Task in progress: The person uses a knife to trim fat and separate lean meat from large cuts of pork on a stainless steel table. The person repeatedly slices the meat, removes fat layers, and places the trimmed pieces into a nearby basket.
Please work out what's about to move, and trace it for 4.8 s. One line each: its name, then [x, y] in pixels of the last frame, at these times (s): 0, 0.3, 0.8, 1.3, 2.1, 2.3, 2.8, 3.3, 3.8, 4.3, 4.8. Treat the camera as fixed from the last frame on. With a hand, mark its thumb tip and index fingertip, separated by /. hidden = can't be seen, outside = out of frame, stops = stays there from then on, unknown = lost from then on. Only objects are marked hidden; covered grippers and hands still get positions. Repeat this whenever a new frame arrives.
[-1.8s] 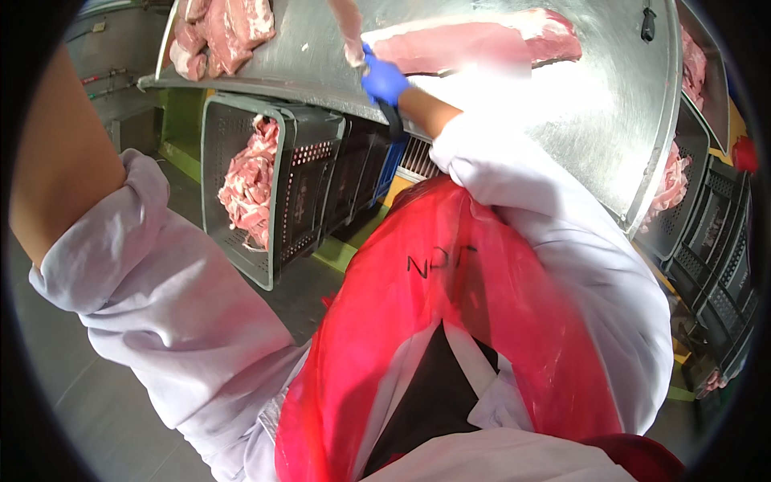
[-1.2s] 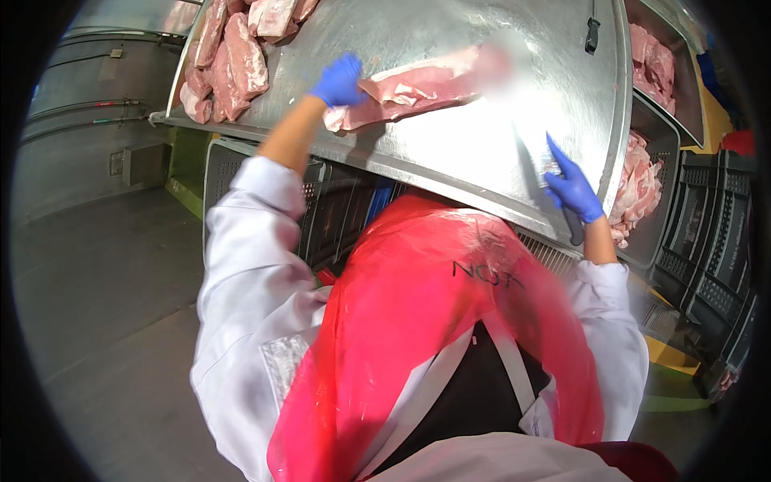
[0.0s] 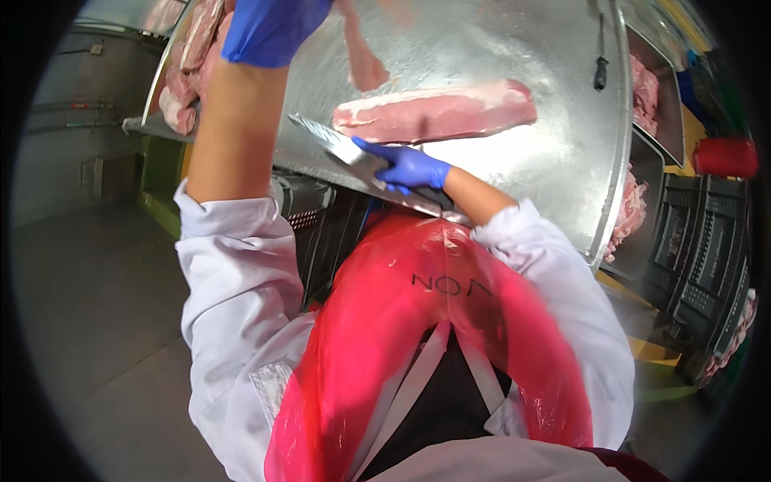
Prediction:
large black-handled knife: [361, 157] [394, 102] [594, 220] [581, 183] [444, 108] [428, 114] [456, 111] [508, 121] [434, 118] [441, 126] [537, 105]
long pork loin: [436, 114] [436, 114] [436, 114] [444, 115] [463, 102] stops
wide strip of pork fat: [359, 48] [633, 113] hidden hidden hidden hidden hidden hidden hidden hidden hidden
small pork scrap: hidden hidden hidden hidden hidden hidden hidden hidden [410, 125] [412, 127] [395, 151]
left hand: outside [716, 201]/[712, 180] [349, 139]/[354, 78] [392, 102]/[371, 90] [345, 100]/[341, 102] [341, 120]/[340, 122] [344, 164]/[345, 164] [410, 134]/[408, 136] [409, 127]/[414, 134] [398, 123]/[401, 126] [386, 145]/[385, 147]
right hand: [383, 172]/[361, 137] [448, 181]/[441, 141] [583, 250]/[602, 218] [577, 212]/[591, 179] [454, 124]/[446, 90] [455, 117]/[426, 99] [479, 104]/[445, 99] [536, 123]/[501, 103] [466, 122]/[437, 106] [467, 125]/[435, 116] [552, 124]/[537, 93]

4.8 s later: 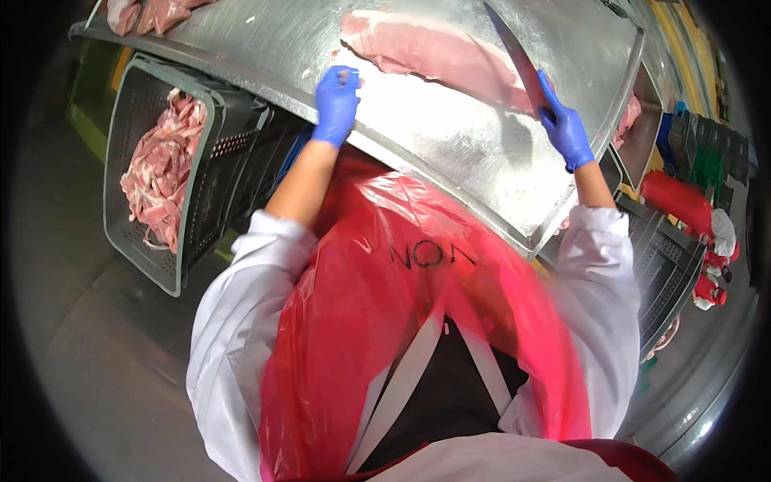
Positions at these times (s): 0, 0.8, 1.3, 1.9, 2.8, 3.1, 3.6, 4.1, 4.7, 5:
large black-handled knife: [532, 87] [542, 110] [507, 143] [533, 114] [469, 153] [536, 178] [513, 94] [489, 113] [473, 100] [470, 88]
long pork loin: [443, 55] [443, 55] [447, 62] [442, 80] [452, 80] [448, 73] [449, 79] [441, 80] stops
left hand: [349, 73]/[347, 75] [205, 64]/[198, 37] [433, 65]/[447, 25] [440, 91]/[450, 49] [441, 97]/[442, 58] [517, 100]/[512, 75] [516, 62]/[501, 61] [512, 51]/[505, 55] [522, 41]/[517, 44] [518, 30]/[515, 33]
right hand: [539, 110]/[539, 76] [540, 111]/[562, 102] [510, 130]/[539, 120] [529, 111]/[550, 107] [463, 168]/[493, 149] [523, 181]/[552, 171] [509, 101]/[528, 83] [490, 117]/[508, 90] [474, 107]/[493, 85] [467, 98]/[489, 76]

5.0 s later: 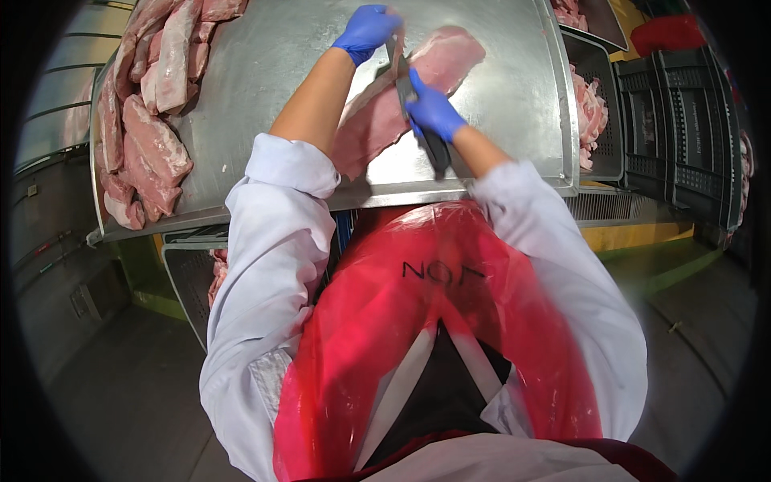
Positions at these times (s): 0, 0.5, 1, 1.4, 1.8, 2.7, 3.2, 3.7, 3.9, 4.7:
large black-handled knife: [407, 96] [401, 129] [381, 110] [367, 151] [353, 163] [341, 201] [457, 118] [524, 104] [502, 82] [473, 65]
thin strip of pork fat: [396, 46] [380, 46] [372, 56] [329, 75] [294, 98] [273, 100] [671, 113] [560, 73] stops
left hand: [395, 20]/[396, 23] [368, 14]/[369, 20] [345, 2]/[344, 9] [271, 0]/[275, 4] [197, 30]/[204, 25] unknown
right hand: [410, 107]/[413, 73] [406, 137]/[407, 99] [387, 130]/[388, 94] [380, 164]/[369, 128] [365, 171]/[353, 137] [364, 205]/[332, 185] [465, 129]/[462, 93] [525, 118]/[529, 98] [502, 94]/[505, 70] [471, 73]/[475, 50]

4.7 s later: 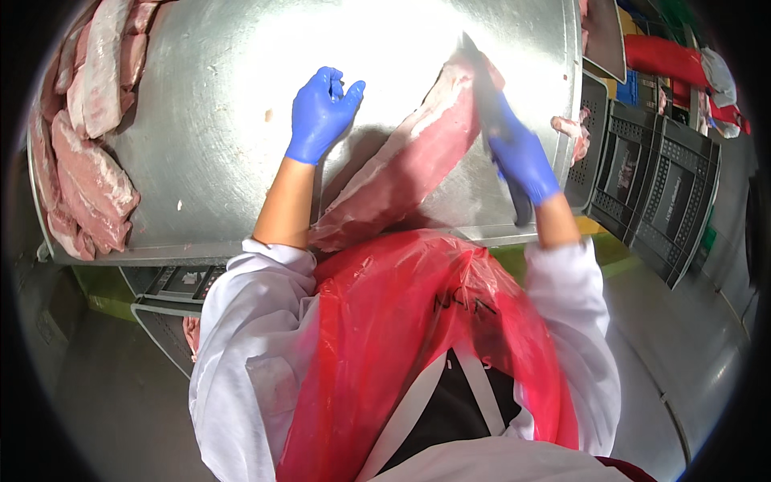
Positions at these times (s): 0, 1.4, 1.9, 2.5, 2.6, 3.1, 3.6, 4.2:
large black-handled knife: [494, 120] [475, 207] [452, 90] [470, 125] [453, 114] [472, 220] [407, 108] [414, 185]
long strip of fatty pork trim: hidden [416, 76] [432, 68] [440, 76] [439, 77] [338, 91] [381, 102] [379, 148]
left hand: [362, 88]/[339, 84] [404, 62]/[403, 67] [440, 74]/[439, 76] [448, 80]/[445, 86] [450, 77]/[449, 83] [309, 68]/[311, 65] [377, 102]/[376, 83] [385, 118]/[391, 97]
right hand: [492, 135]/[498, 99] [485, 221]/[486, 170] [454, 94]/[456, 56] [478, 140]/[461, 98] [465, 131]/[447, 90] [492, 240]/[477, 191] [407, 117]/[409, 73] [422, 194]/[402, 151]

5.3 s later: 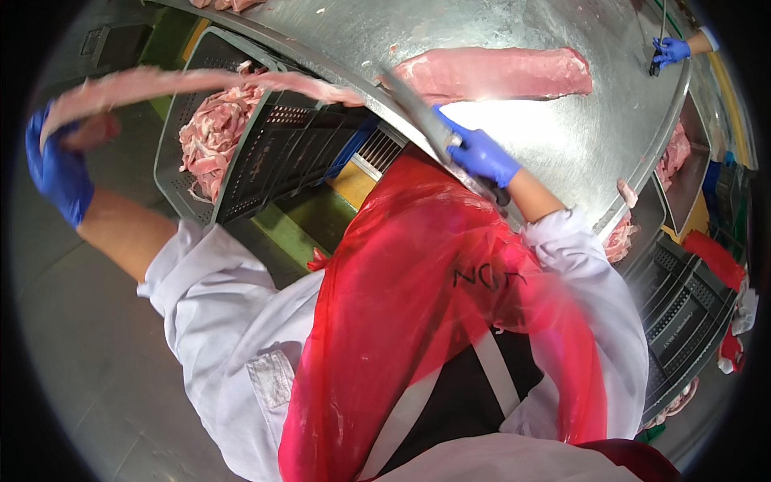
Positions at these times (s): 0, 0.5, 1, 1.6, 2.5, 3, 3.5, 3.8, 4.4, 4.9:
large black-handled knife: [441, 135] [447, 139] [479, 89] [419, 84] [510, 159] [549, 191] [568, 201] [558, 161] [520, 123] [511, 117]
long pork loin: [492, 75] [492, 75] [492, 75] [492, 75] [492, 75] [514, 77] [520, 78] [532, 92] [522, 107] hidden
left hand: [52, 127]/[51, 109] [147, 129]/[129, 123] [426, 64]/[419, 58] [406, 59]/[404, 60] [188, 132]/[185, 134] [458, 69]/[457, 34] [457, 78]/[453, 44] [479, 94]/[473, 66] [479, 105]/[485, 89] [484, 102]/[475, 64]
right hand: [450, 145]/[437, 108] [454, 155]/[458, 118] [471, 104]/[496, 74] [430, 114]/[429, 78] [509, 182]/[518, 156] [539, 208]/[554, 193] [554, 217]/[569, 205] [564, 169]/[568, 157] [524, 150]/[529, 144] [513, 137]/[518, 135]

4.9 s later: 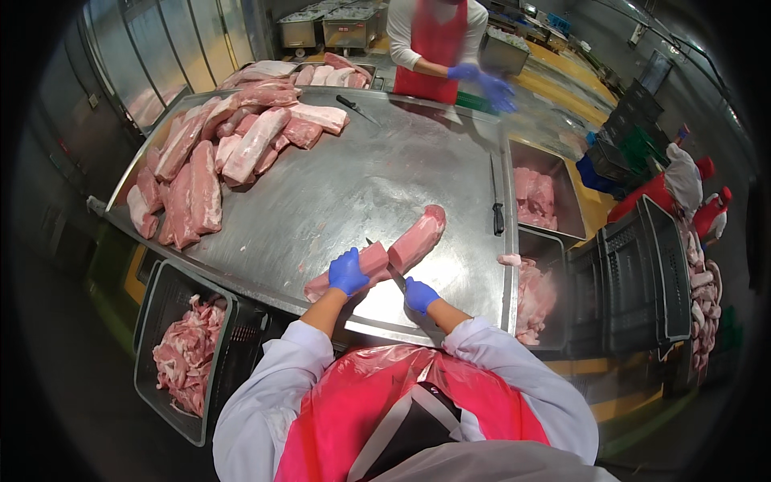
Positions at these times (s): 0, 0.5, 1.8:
large black-handled knife: [398, 277] [439, 322] [518, 337]
left hand: [372, 278]/[355, 255] [337, 266]/[332, 250] [513, 223]/[510, 206]
right hand: [406, 289]/[410, 286] [445, 334]/[449, 331] [512, 355]/[511, 354]

